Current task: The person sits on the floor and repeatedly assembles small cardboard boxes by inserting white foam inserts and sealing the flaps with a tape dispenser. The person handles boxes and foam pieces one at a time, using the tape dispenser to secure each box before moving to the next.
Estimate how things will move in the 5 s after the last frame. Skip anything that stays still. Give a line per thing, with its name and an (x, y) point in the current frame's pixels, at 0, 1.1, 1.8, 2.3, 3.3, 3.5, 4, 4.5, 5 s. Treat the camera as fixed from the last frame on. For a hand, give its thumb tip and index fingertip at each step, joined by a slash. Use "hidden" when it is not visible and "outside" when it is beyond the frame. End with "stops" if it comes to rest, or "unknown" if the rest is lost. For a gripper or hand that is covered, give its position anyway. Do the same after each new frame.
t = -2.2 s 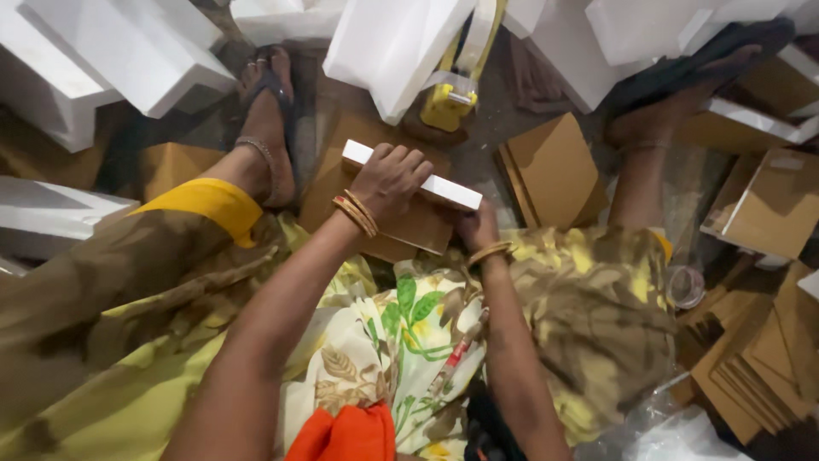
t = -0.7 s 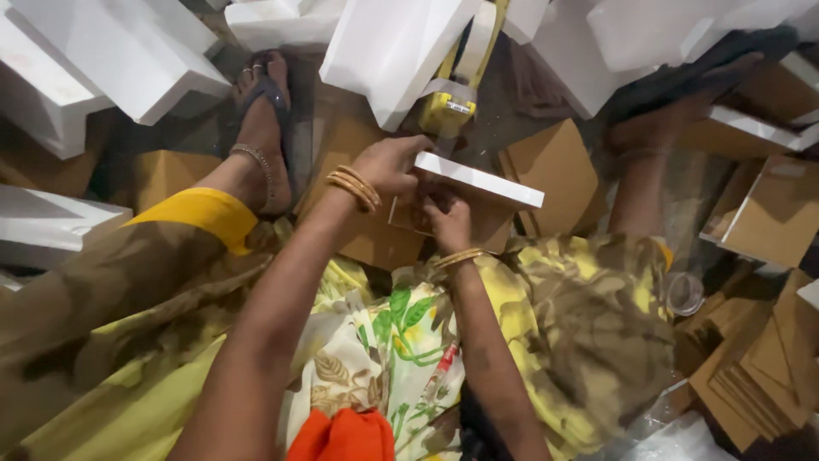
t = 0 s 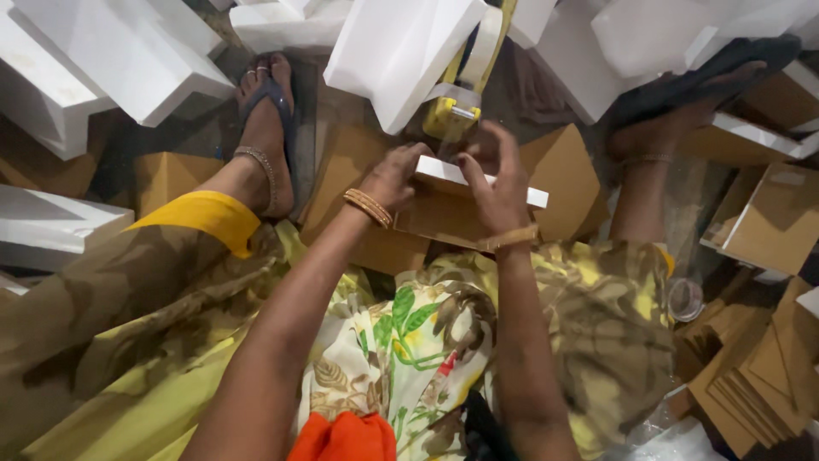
white foam corner lined with cardboard: (468, 202) (446, 255) (459, 251) (453, 244) (449, 195) (456, 185) (513, 198) hidden hidden
white L-shaped foam piece: (399, 54) (399, 54) (399, 54) (399, 54) (399, 54) (399, 54) (399, 54) (399, 54) (379, 53)
brown cardboard sheet: (348, 192) (348, 192) (348, 192) (348, 192) (348, 192) (348, 192) (348, 192) (386, 219) (377, 228)
left hand: (411, 185)/(428, 158) (415, 225)/(419, 212) (438, 231)/(457, 187) (428, 230)/(437, 197) (399, 183)/(389, 142) (401, 182)/(386, 142) (399, 198)/(391, 164) (392, 189)/(392, 171) (369, 188)/(356, 149)
right hand: (465, 161)/(484, 130) (464, 204)/(485, 177) (466, 253)/(466, 223) (474, 250)/(473, 215) (510, 220)/(521, 198) (511, 222)/(527, 203) (573, 238)/(583, 205) (397, 95)/outside (418, 43)/outside

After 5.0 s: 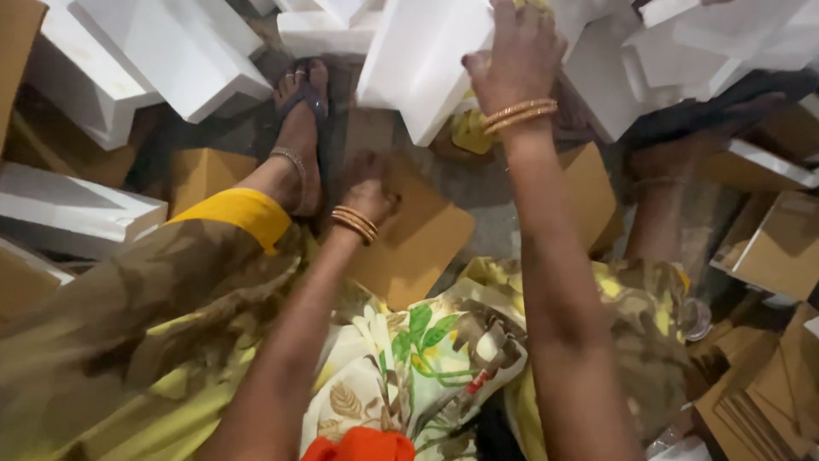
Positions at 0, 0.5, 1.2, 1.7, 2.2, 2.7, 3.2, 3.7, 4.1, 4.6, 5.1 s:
white L-shaped foam piece: (425, 64) (493, 226) (447, 229) (452, 243) (442, 255) (438, 269) (459, 218) (452, 216) (453, 223) stops
brown cardboard sheet: (404, 236) (411, 277) (482, 217) (484, 227) (485, 235) (529, 295) hidden hidden hidden hidden hidden
left hand: (396, 195)/(385, 155) (401, 200)/(373, 174) (387, 161)/(384, 143) (410, 185)/(417, 171) (414, 191)/(413, 175) (483, 256)/(474, 213) (470, 215)/(484, 200) (472, 216)/(483, 194) (476, 221)/(478, 196) stops
right hand: (466, 56)/(499, 3) (540, 267)/(541, 245) (477, 271)/(493, 243) (479, 255)/(528, 219) (493, 253)/(499, 231) (491, 252)/(492, 233) (495, 230)/(548, 198) (512, 228)/(525, 193) (575, 224)/(586, 203) (582, 211)/(630, 174) (577, 218)/(636, 177)

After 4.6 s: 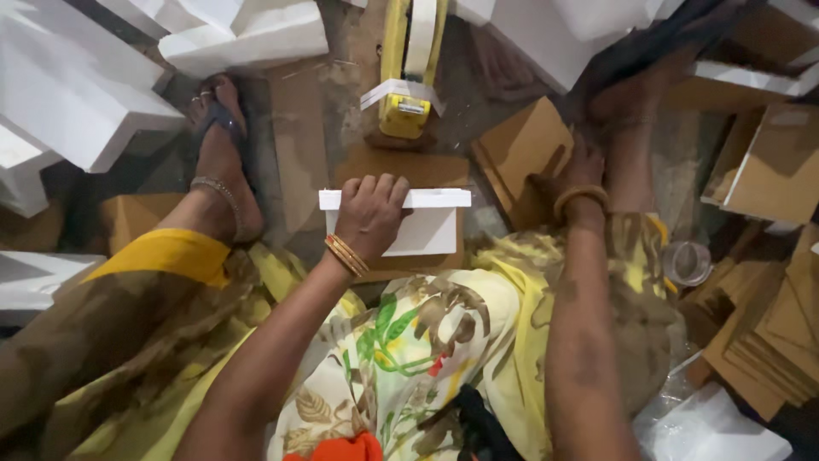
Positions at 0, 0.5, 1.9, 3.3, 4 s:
white L-shaped foam piece: (399, 216) (400, 218) (397, 209) (394, 202) (403, 198)
folded brown cardboard sheet: (526, 156) (524, 161) (383, 249) (392, 239) (397, 232)
left hand: (409, 209)/(404, 181) (411, 211)/(405, 185) (395, 214)/(406, 194) (391, 193)/(394, 184) (373, 207)/(347, 142)
right hand: (531, 176)/(572, 128) (527, 184)/(579, 130) (409, 221)/(404, 205) (453, 212)/(458, 173) (429, 209)/(457, 159)

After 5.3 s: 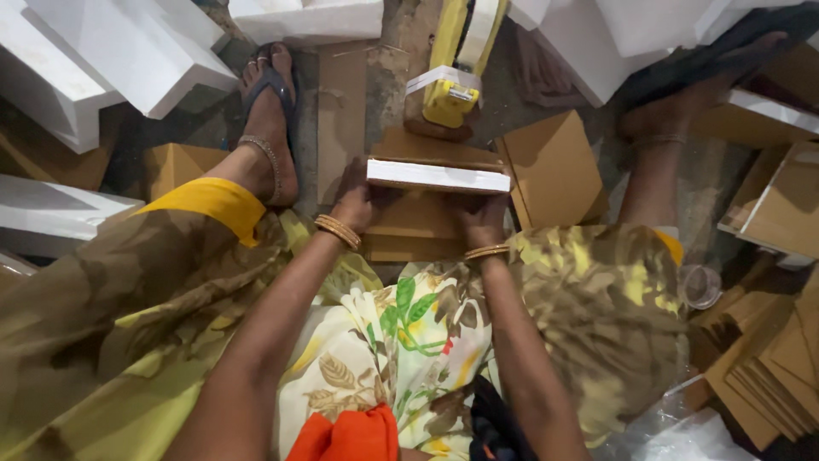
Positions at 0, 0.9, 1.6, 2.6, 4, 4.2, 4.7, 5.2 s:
white L-shaped foam piece: (435, 183) (420, 173) (391, 164) (400, 165) (406, 168) (406, 168) (400, 168) (405, 175)
folded brown cardboard sheet: (422, 215) (417, 205) (398, 195) (402, 199) (409, 205) (411, 205) (398, 198) (403, 204)
left hand: (400, 189)/(382, 165) (416, 167)/(419, 157) (399, 161)/(396, 145) (406, 165)/(407, 148) (410, 177)/(411, 154) (427, 186)/(409, 151) (427, 167)/(428, 153) (435, 176)/(437, 166)
right hand: (448, 202)/(487, 168) (448, 195)/(478, 172) (443, 209)/(451, 207) (482, 100)/(481, 103) (447, 176)/(465, 161) (456, 177)/(471, 155) (478, 164)/(499, 116) (456, 148)/(472, 114)

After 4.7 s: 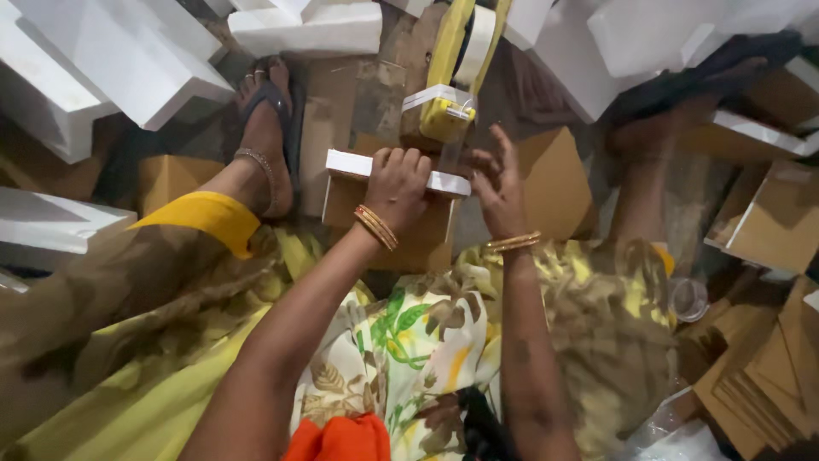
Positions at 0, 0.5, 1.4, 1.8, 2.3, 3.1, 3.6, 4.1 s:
white L-shaped foam piece: (397, 182) (402, 189) (412, 207) (415, 206) (440, 198) (437, 198) (463, 192) (471, 193)
folded brown cardboard sheet: (394, 211) (399, 217) (403, 232) (407, 234) (427, 224) (423, 225) (444, 217) (454, 221)
left hand: (424, 181)/(425, 168) (431, 190)/(433, 181) (432, 211)/(437, 203) (426, 204)/(438, 192) (382, 183)/(388, 163) (372, 191)/(377, 176) (396, 192)/(403, 161) (414, 194)/(424, 155)
right hand: (474, 179)/(496, 133) (452, 163)/(469, 129) (459, 233)/(466, 206) (467, 227)/(469, 211) (487, 218)/(497, 204) (522, 140)/(517, 129) (449, 178)/(446, 174) (431, 202)/(430, 195)

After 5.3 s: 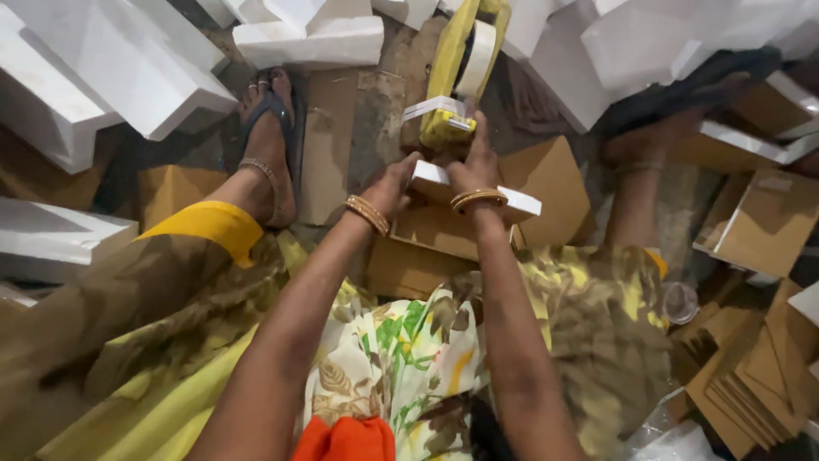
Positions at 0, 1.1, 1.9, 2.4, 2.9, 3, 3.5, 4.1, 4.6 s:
white L-shaped foam piece: (471, 199) (456, 233) (465, 231) (443, 189) (420, 182) (421, 178) (420, 184) (399, 173) (401, 185)
folded brown cardboard sheet: (453, 227) (436, 263) (441, 259) (462, 214) (426, 213) (427, 207) (416, 217) (403, 212) (400, 217)
stack of flat cardboard sheets: (412, 266) (412, 266) (412, 266) (422, 273) (371, 249) (368, 255) stops
left hand: (408, 195)/(418, 156) (408, 223)/(412, 196) (416, 213)/(415, 155) (433, 185)/(460, 157) (420, 185)/(449, 159) (416, 183)/(447, 154) (425, 187)/(440, 160) (409, 175)/(421, 145) (414, 196)/(425, 160)
right hand: (444, 157)/(479, 109) (453, 237)/(465, 208) (479, 237)/(480, 208) (471, 238)/(487, 226) (439, 245)/(443, 228) (447, 240)/(461, 221) (496, 139)/(499, 124) (511, 156)/(507, 145) (478, 138)/(475, 136)

